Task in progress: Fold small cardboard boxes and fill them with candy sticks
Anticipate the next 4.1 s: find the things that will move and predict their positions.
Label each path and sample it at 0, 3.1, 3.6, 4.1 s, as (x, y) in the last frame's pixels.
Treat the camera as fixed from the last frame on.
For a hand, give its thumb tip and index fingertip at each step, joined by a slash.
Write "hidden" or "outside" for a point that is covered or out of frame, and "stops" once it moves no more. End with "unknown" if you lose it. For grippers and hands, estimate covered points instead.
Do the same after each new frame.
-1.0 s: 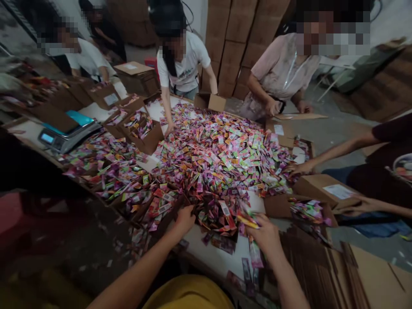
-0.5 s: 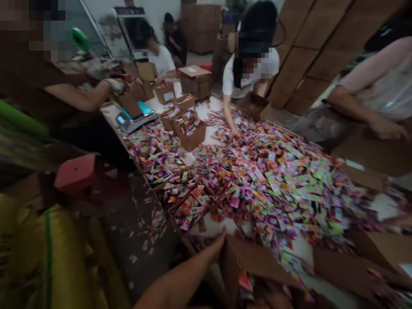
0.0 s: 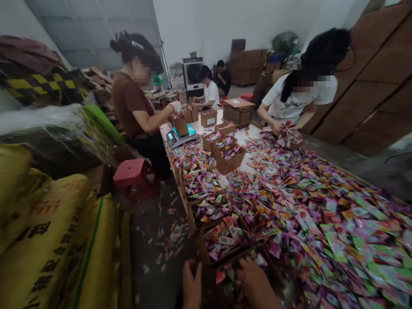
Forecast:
small cardboard box of candy sticks: (229, 276) (209, 207) stops
small cardboard box of candy sticks: hidden (236, 278) (226, 237) (223, 235)
left hand: (207, 258)/(206, 254) outside/(232, 291) (217, 259)/(217, 234) (210, 226)/(211, 214)

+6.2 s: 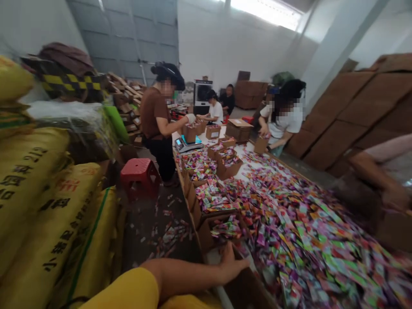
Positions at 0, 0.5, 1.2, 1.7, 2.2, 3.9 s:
small cardboard box with white label: (243, 282) outside outside outside outside (240, 244)
small cardboard box of candy sticks: hidden outside outside outside outside (268, 200)
left hand: (250, 268)/(240, 252) (246, 288)/(246, 254) (244, 294)/(260, 287) (244, 296)/(256, 301) outside/(256, 308) (241, 218)/(251, 227)

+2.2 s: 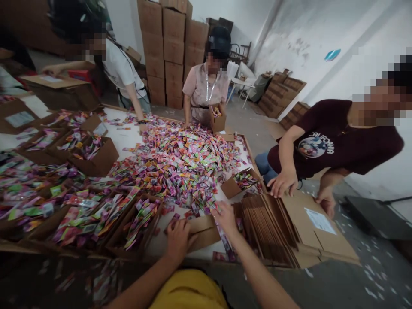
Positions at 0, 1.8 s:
small cardboard box with white label: (203, 232) (142, 240)
small cardboard box of candy sticks: (239, 184) (121, 181)
left hand: (194, 236)/(191, 231) (139, 201)/(155, 196)
right hand: (214, 212)/(216, 204) (149, 205)/(144, 179)

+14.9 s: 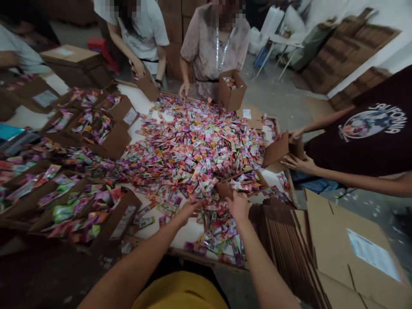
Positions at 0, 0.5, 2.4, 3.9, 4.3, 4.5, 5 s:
small cardboard box of candy sticks: (239, 187) (230, 199) (137, 218) stops
folding cardboard box with white label: (357, 253) hidden (340, 245) (190, 241) (191, 264) (230, 289) (196, 261)
left hand: (200, 204)/(199, 205) (188, 203)/(201, 202) unknown
right hand: (227, 197)/(231, 193) (213, 229)/(217, 232) (372, 256)/(386, 268) (210, 248)/(219, 232) (197, 290)/(214, 241) (203, 283)/(208, 255) (196, 280)/(208, 241)

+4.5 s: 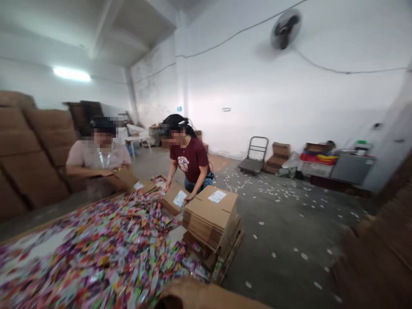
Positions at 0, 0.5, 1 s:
folding cardboard box with white label: (190, 294) outside outside
right hand: outside/(162, 304) outside/(156, 296) outside/(156, 290)

